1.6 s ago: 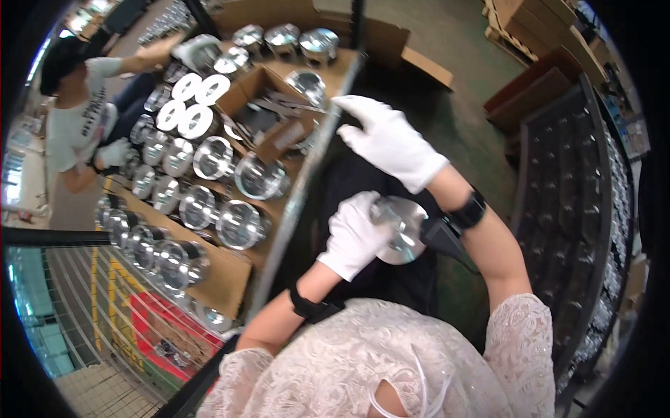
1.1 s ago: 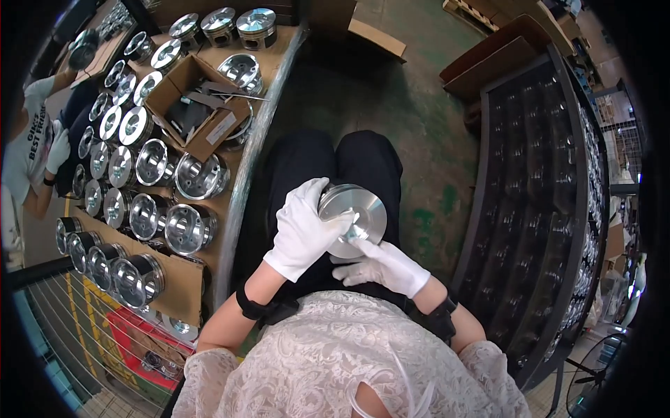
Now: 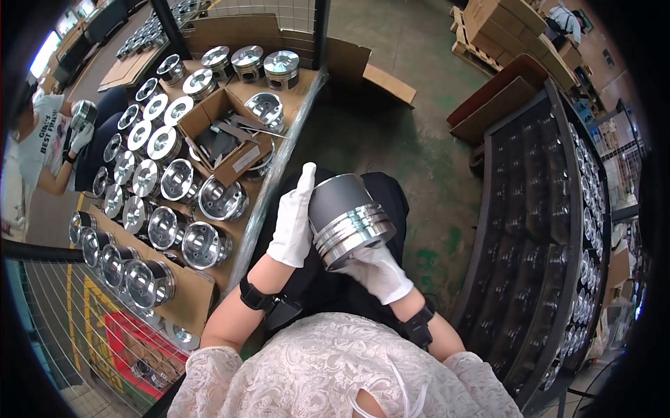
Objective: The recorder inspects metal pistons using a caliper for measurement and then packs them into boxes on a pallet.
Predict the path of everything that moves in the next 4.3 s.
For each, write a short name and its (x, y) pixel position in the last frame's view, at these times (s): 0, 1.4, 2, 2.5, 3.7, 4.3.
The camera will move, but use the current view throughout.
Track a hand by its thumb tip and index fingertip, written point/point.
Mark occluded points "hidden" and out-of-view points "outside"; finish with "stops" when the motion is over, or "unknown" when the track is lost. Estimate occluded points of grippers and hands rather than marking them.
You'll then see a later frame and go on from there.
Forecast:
shiny metal piston: (349, 220) (332, 222) (374, 239) (355, 209) (206, 94) (232, 97)
left hand: (307, 171)/(330, 179) (320, 193)/(354, 188) (368, 261)/(342, 199) (372, 240)/(375, 212) (216, 81)/(208, 81) (237, 78)/(229, 85)
right hand: (354, 255)/(341, 226) (361, 245)/(369, 192) (400, 198)/(358, 187) (390, 190)/(361, 187) (353, 179)/(333, 177) (355, 180)/(337, 178)

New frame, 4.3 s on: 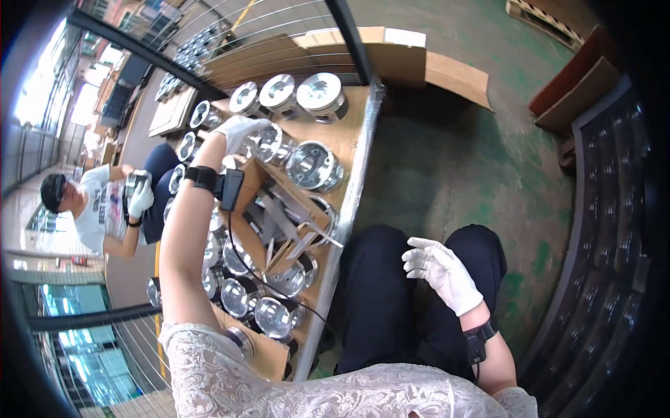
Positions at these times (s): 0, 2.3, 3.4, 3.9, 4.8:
shiny metal piston: (272, 144) (258, 152) stops
small cardboard box of tools: (277, 216) (259, 94) (271, 93) stops
thin metal rod: hidden hidden hidden (168, 339) (174, 360)
left hand: (268, 124)/(264, 130) (270, 40)/(279, 29) (261, 345)/(244, 349) stops
right hand: (430, 250)/(409, 244) (434, 251)/(419, 234) (161, 358)/(165, 349) (173, 350)/(178, 342) (175, 369)/(180, 359)

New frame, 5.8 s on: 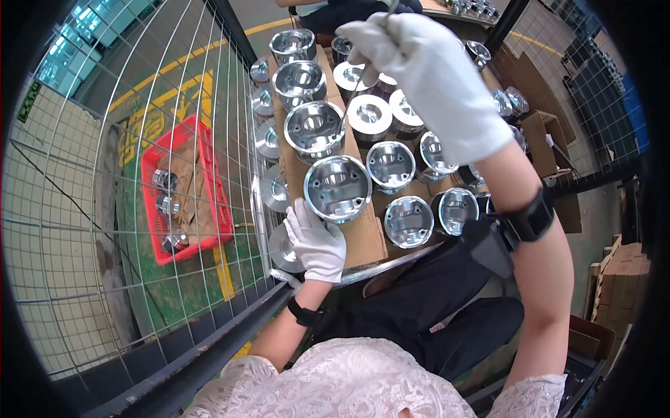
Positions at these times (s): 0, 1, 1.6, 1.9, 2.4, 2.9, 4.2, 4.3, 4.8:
thin metal rod: (367, 63) (318, 36) (276, 44) (281, 58) hidden hidden (271, 26) (273, 15) (301, 31)
left hand: (328, 225)/(303, 203) (330, 229)/(303, 204) (329, 230)/(306, 204) (328, 229)/(304, 204) (297, 220)/(287, 202) (261, 84)/(252, 87) (277, 35)/(277, 33) (281, 28)/(282, 27) (305, 30)/(307, 31)
right hand: (352, 43)/(364, 49) (300, 41)/(319, 49) (264, 57)/(281, 59) (272, 84)/(288, 82) (466, 220)/(459, 203) (498, 262)/(489, 252) (485, 273)/(482, 269) stops

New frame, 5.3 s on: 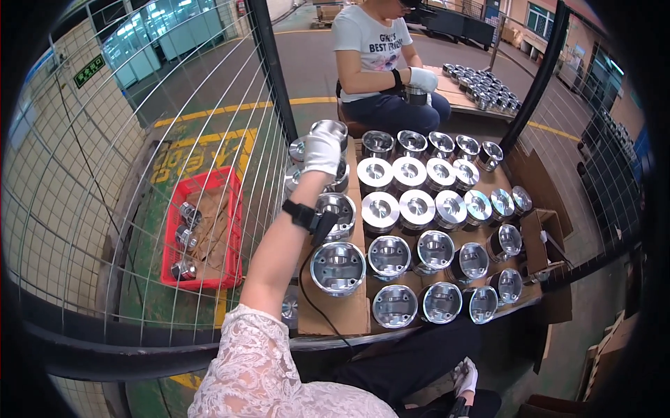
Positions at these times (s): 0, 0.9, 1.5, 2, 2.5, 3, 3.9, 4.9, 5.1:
thin metal rod: (329, 132) (323, 142) (313, 87) (333, 91) (338, 98) (304, 87) (320, 88) (384, 92) (404, 95)
left hand: (335, 133)/(337, 132) (322, 148)/(324, 146) (319, 84)/(322, 83) (334, 94)/(336, 95) (341, 103)/(342, 103) (305, 88)/(308, 88) (318, 87)/(320, 89) (337, 97)/(333, 100) (407, 100)/(401, 96)
right hand: (469, 359)/(465, 358) (467, 357)/(464, 357) (467, 359)/(463, 359) (466, 362)/(463, 365) (466, 365)/(462, 368) (466, 368)/(462, 368) (464, 368)/(461, 368) (477, 361)/(485, 357) (524, 327)/(526, 314)

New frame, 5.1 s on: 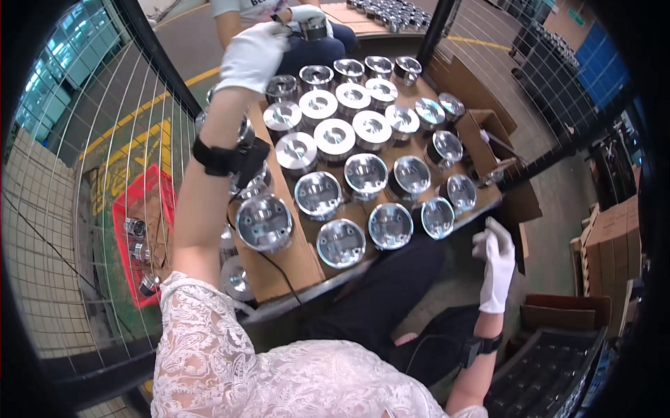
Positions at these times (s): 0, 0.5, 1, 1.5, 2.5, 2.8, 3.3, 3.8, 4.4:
thin metal rod: (283, 31) (434, 258) (401, 224) (374, 215) (338, 222) (345, 222) (395, 238) (385, 232) (342, 178)
left hand: (287, 35)/(282, 34) (417, 288)/(417, 275) (302, 282)/(299, 273) (275, 276)/(273, 282) (252, 253)/(235, 243) stops
right hand: (489, 235)/(487, 221) (442, 242)/(430, 246) (388, 223)/(388, 224) (360, 221)/(363, 220) (328, 217)/(336, 220) (335, 224)/(336, 222) (395, 227)/(396, 235) (378, 225)/(378, 233) (334, 171)/(349, 181)

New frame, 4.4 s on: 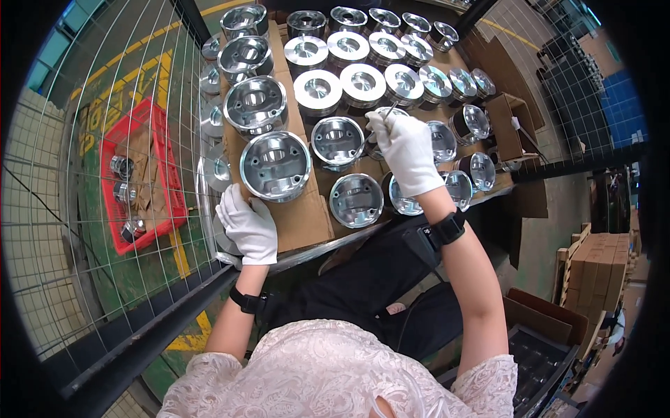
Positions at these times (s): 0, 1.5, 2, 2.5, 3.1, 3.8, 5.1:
thin metal rod: (377, 125) (458, 83) (442, 89) (418, 88) (395, 79) (463, 99) (459, 170)
right hand: (369, 116)/(383, 130) (448, 76)/(447, 77) (437, 88)/(436, 87) (418, 74)/(421, 79) (392, 74)/(396, 79) (455, 98)/(454, 104) (451, 171)/(453, 176)

